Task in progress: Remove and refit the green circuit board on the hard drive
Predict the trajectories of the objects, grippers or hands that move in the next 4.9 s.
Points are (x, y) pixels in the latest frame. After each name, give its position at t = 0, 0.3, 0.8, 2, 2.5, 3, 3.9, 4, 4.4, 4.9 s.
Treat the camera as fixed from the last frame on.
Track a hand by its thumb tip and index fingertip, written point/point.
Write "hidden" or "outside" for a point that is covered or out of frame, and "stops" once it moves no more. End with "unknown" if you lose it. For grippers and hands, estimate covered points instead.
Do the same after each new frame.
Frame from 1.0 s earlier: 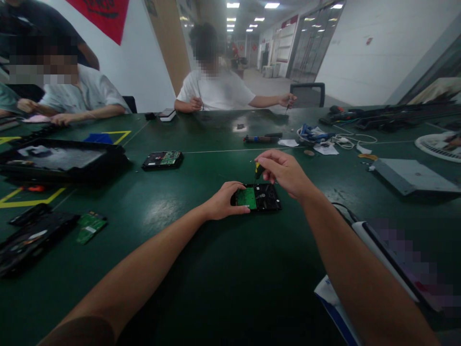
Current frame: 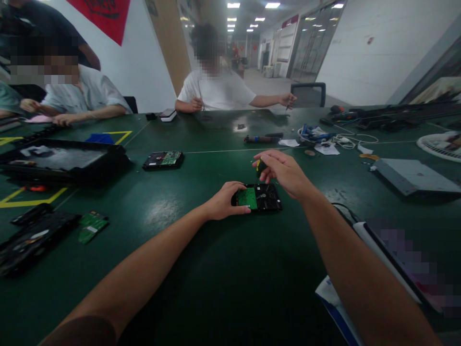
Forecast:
small yellow and black screwdriver: (259, 169) (258, 172) (258, 170) (258, 173) (257, 170) (266, 162) hidden hidden hidden hidden
right hand: (260, 155)/(255, 159) (257, 160)/(258, 163) (259, 157)/(255, 161) (254, 159)/(255, 162) (258, 156)/(254, 163) (270, 142)/(267, 154) (288, 178)/(289, 177) (286, 183)/(288, 183) (285, 186)/(285, 188) (287, 185)/(286, 188)

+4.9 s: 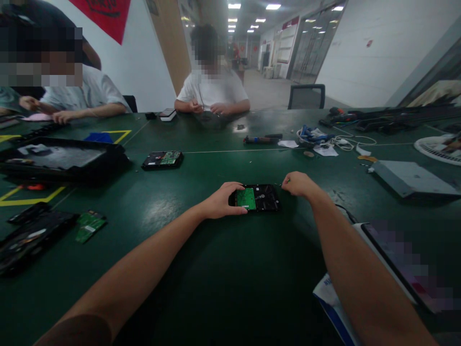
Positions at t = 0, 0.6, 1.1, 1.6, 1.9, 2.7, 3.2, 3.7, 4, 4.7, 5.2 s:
small yellow and black screwdriver: hidden (254, 188) (251, 189) (263, 184) (262, 187) (262, 166) (257, 168) stops
right hand: (286, 186)/(284, 189) (249, 190)/(249, 192) (249, 190)/(248, 192) (258, 186)/(257, 187) (257, 188)/(256, 189) (254, 166)/(259, 154) (247, 169)/(253, 159) (248, 169)/(253, 159) (248, 169)/(253, 159) (247, 170)/(252, 160) (246, 172)/(249, 162)

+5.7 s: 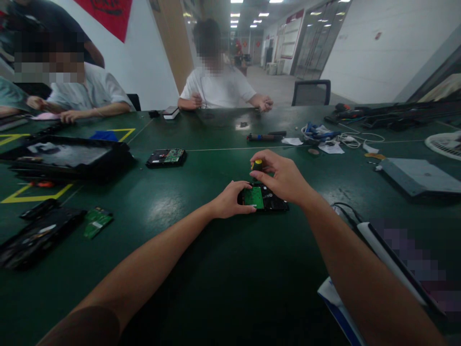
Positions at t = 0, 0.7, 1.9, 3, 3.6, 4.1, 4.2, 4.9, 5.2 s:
right hand: (254, 173)/(251, 164) (253, 167)/(251, 162) (255, 162)/(257, 166) (255, 162)/(255, 168) (255, 162)/(255, 167) (256, 160)/(256, 165) (256, 160)/(258, 164) (255, 161)/(257, 166) (259, 157)/(252, 162)

